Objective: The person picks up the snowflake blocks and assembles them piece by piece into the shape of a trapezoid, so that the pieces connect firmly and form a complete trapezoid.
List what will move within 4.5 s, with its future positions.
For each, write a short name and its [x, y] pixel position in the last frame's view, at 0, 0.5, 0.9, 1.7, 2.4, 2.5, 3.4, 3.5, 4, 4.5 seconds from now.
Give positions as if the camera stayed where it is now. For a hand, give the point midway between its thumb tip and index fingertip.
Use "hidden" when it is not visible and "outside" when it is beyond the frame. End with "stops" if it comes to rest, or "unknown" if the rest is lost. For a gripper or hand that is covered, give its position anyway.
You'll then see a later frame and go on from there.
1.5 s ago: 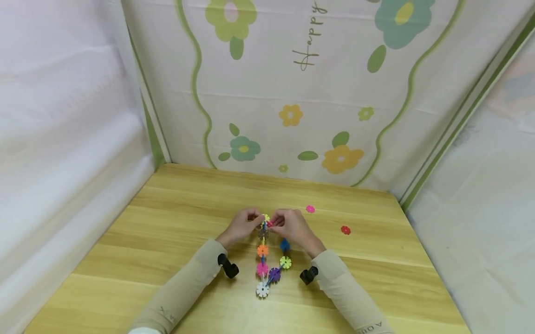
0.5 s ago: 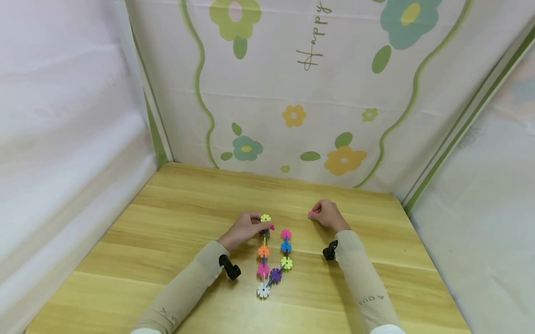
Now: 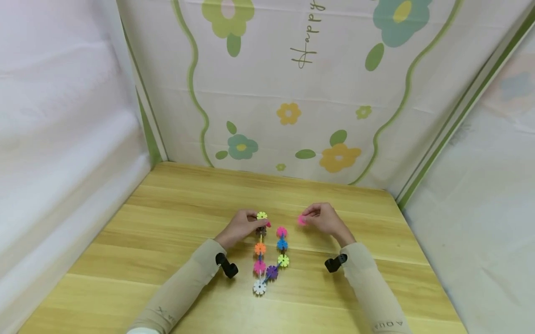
multicolored snowflake block assembly: [268, 254] [270, 254] [270, 253] [279, 257] stops
pink snowflake block: [302, 221] [281, 228] [275, 226] [274, 228] [271, 231] stops
red snowflake block: [344, 228] [344, 228] [344, 228] [344, 228] [344, 228] [344, 228] [339, 228] [339, 227] [327, 227] [293, 225]
left hand: [265, 225] [268, 223] [268, 221] [270, 225] [270, 237] stops
right hand: [302, 220] [282, 228] [278, 227] [275, 227] [327, 220] [339, 221] [341, 230] [340, 230] [328, 230] [294, 229]

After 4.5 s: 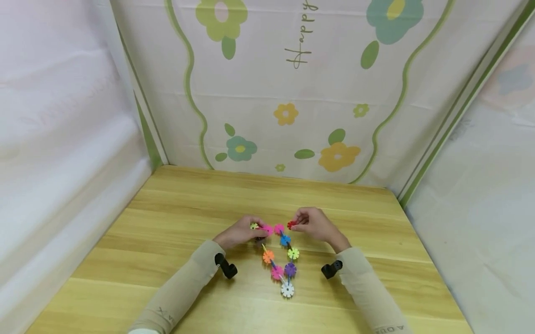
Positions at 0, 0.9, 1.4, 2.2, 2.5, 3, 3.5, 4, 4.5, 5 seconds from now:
red snowflake block: [291, 225] [276, 228] [277, 228] hidden hidden [264, 232] stops
right hand: [293, 229] [276, 235] [276, 235] [266, 236] [267, 234] [274, 230] [277, 230] [275, 230] [271, 234] [277, 229]

